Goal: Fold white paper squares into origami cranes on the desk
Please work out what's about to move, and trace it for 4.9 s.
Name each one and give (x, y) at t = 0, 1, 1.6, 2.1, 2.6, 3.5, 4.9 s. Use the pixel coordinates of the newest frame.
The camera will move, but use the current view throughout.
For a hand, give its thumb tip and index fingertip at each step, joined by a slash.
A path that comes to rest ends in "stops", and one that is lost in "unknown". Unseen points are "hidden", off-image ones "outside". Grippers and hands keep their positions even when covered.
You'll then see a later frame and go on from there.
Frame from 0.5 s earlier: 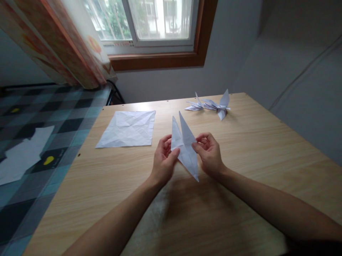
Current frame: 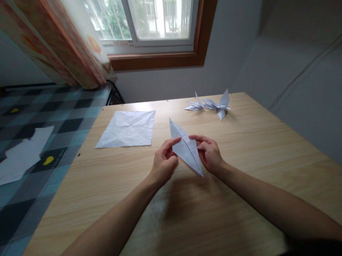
white creased origami paper: (185, 148) (183, 149) (182, 150) (176, 146) (182, 144) (195, 158) (180, 152)
left hand: (178, 159)/(180, 140) (176, 146)/(169, 146) (176, 144)/(176, 149) (168, 140)/(163, 137) unknown
right hand: (196, 147)/(190, 139) (185, 154)/(189, 136) (189, 147)/(191, 139) (186, 153)/(184, 149) (188, 148)/(191, 153) (189, 162)/(191, 162) (184, 154)/(190, 143)

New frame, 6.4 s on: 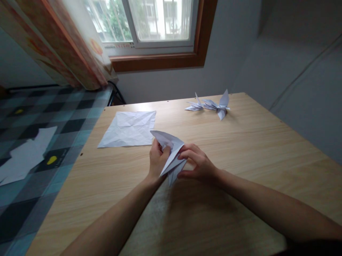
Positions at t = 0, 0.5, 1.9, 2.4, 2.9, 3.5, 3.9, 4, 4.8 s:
white creased origami paper: (171, 152) (179, 149) (195, 150) (198, 148) (160, 135) (127, 125) (129, 128) stops
white origami crane: (223, 106) (223, 106) (223, 106) (223, 106) (223, 106) (223, 106) (221, 105) (220, 105) (209, 127)
left hand: (169, 147)/(167, 143) (166, 148)/(163, 137) (173, 141)/(169, 135) (176, 141)/(177, 142) unknown
right hand: (178, 171)/(180, 162) (196, 138)/(196, 139) (204, 128)/(203, 129) (212, 121)/(210, 125) (225, 119)/(225, 115) (211, 120)/(215, 109) (216, 117)/(216, 110) (217, 116)/(216, 109) (207, 129)/(205, 128)

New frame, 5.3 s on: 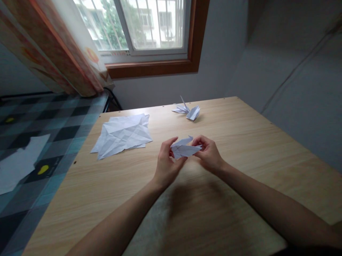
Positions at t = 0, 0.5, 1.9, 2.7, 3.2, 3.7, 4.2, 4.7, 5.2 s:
white origami crane: (185, 148) (183, 144) (180, 146) (185, 151) (184, 141) (185, 150) (186, 150) (182, 159) (187, 153)
left hand: (184, 157)/(177, 139) (184, 154)/(176, 153) (184, 155)/(179, 156) (182, 155)/(178, 158) (181, 154)/(181, 149) (184, 157)/(178, 145) (181, 156)/(185, 144) (179, 157)/(176, 140) (170, 144)/(167, 150)
right hand: (190, 151)/(193, 147) (193, 147)/(199, 142) (185, 154)/(189, 155) (187, 156)/(191, 157) (189, 148)/(192, 146) (186, 151)/(190, 149) (186, 150)/(188, 150) (184, 158)/(184, 160) (190, 151)/(191, 151)

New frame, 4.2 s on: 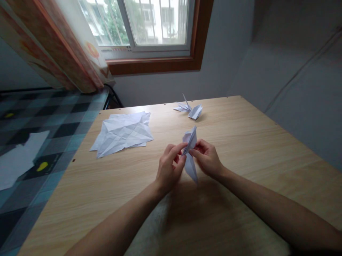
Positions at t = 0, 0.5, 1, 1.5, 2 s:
white origami crane: (190, 151) (186, 161) (190, 154) (194, 154) (188, 155)
left hand: (183, 156)/(187, 144) (181, 157)/(178, 139) (171, 144)/(169, 149) (189, 158)/(186, 149) (187, 157)/(185, 153)
right hand: (188, 150)/(190, 150) (186, 158)/(185, 160) (193, 151)/(193, 151) (189, 150)/(195, 147) (187, 153)/(191, 151)

